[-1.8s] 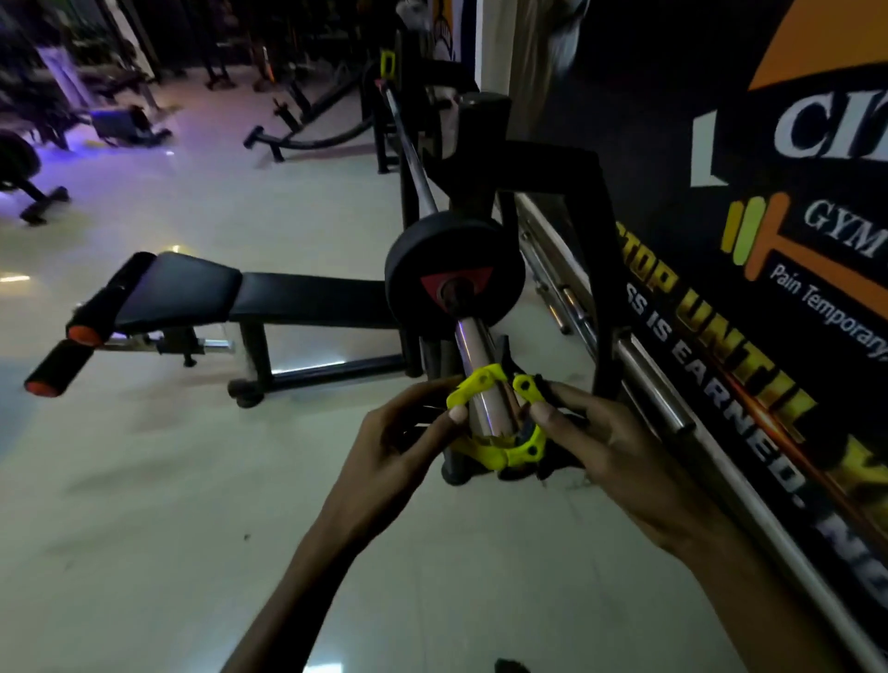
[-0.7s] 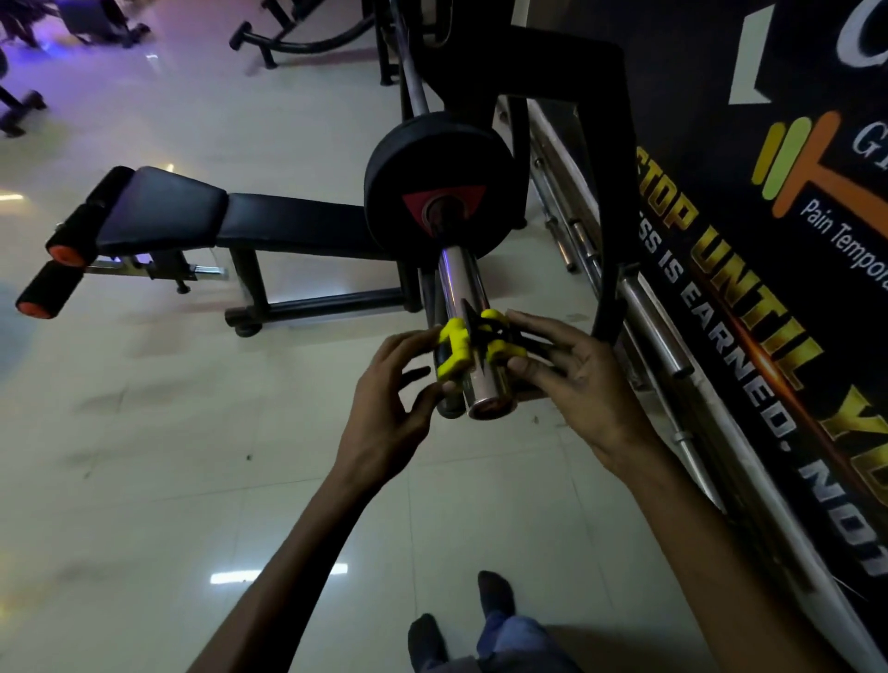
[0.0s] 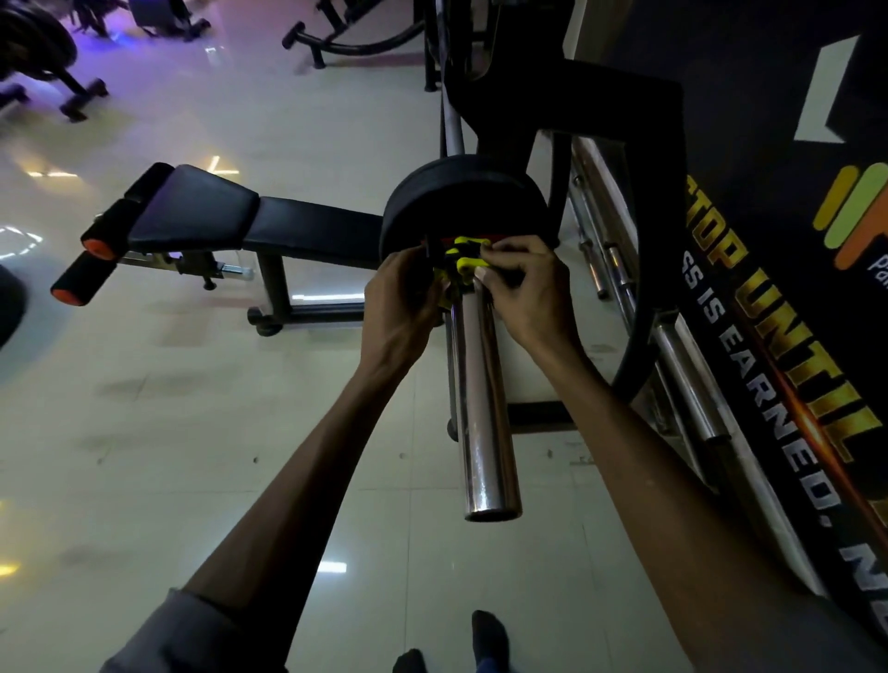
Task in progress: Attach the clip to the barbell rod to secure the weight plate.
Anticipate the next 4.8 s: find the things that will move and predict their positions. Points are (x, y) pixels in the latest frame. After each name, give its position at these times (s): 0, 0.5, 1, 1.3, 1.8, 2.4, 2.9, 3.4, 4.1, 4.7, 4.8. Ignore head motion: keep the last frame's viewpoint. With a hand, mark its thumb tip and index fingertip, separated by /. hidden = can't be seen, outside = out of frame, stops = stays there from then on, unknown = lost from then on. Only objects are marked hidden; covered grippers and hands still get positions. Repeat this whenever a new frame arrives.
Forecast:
left hand: (437, 281)/(425, 249) (457, 283)/(454, 233) (445, 277)/(436, 265) (443, 279)/(435, 266) (321, 424)/(305, 404) outside outside outside outside outside/(0, 35) (18, 32)/(29, 27)
right hand: (483, 269)/(488, 249) (487, 270)/(466, 213) (487, 268)/(491, 237) (492, 273)/(494, 239) (404, 427)/(424, 385) (62, 432)/(85, 388) outside outside outside (25, 57)/(47, 54) (49, 48)/(70, 46)

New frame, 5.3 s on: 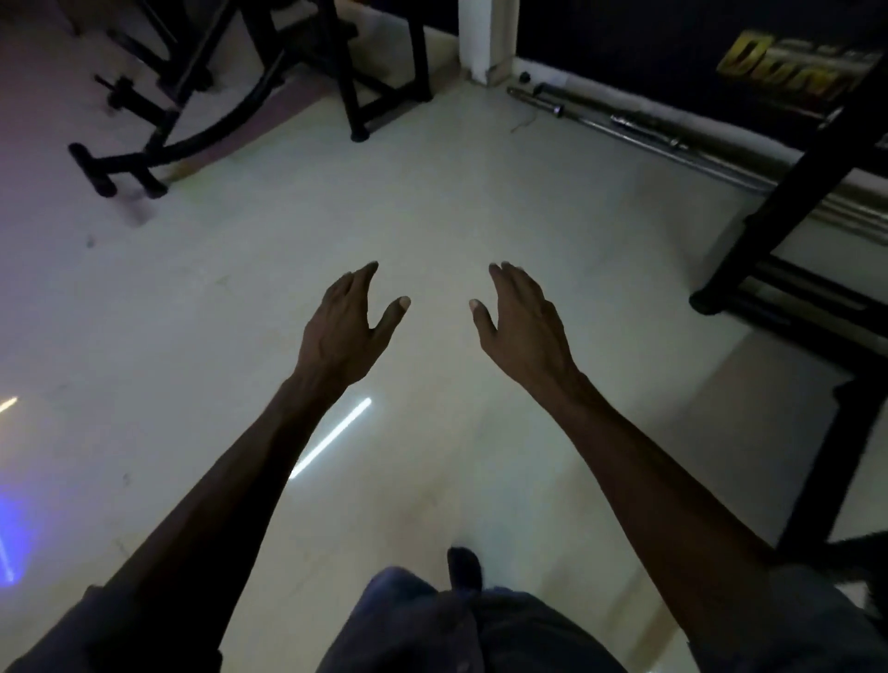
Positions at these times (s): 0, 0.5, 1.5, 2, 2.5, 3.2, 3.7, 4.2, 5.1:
left hand: (403, 297)/(370, 260) (468, 49)/(458, 25) outside outside outside outside outside outside outside
right hand: (480, 303)/(499, 269) (516, 71)/(542, 50) outside outside outside outside outside outside outside

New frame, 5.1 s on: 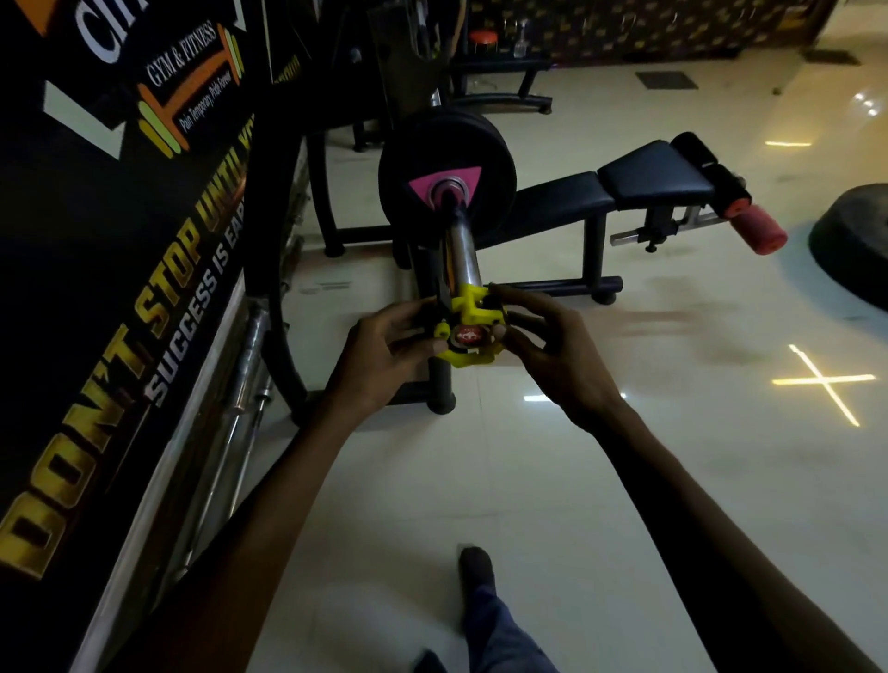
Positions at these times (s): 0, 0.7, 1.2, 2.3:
yellow barbell clip: (470, 327) (454, 219) (448, 204) (445, 194)
left hand: (442, 345)/(435, 303) (440, 213)/(428, 202) (431, 203)/(424, 185) (429, 199)/(418, 196)
right hand: (498, 331)/(496, 288) (473, 217)/(467, 194) (457, 199)/(451, 165) (460, 188)/(460, 182)

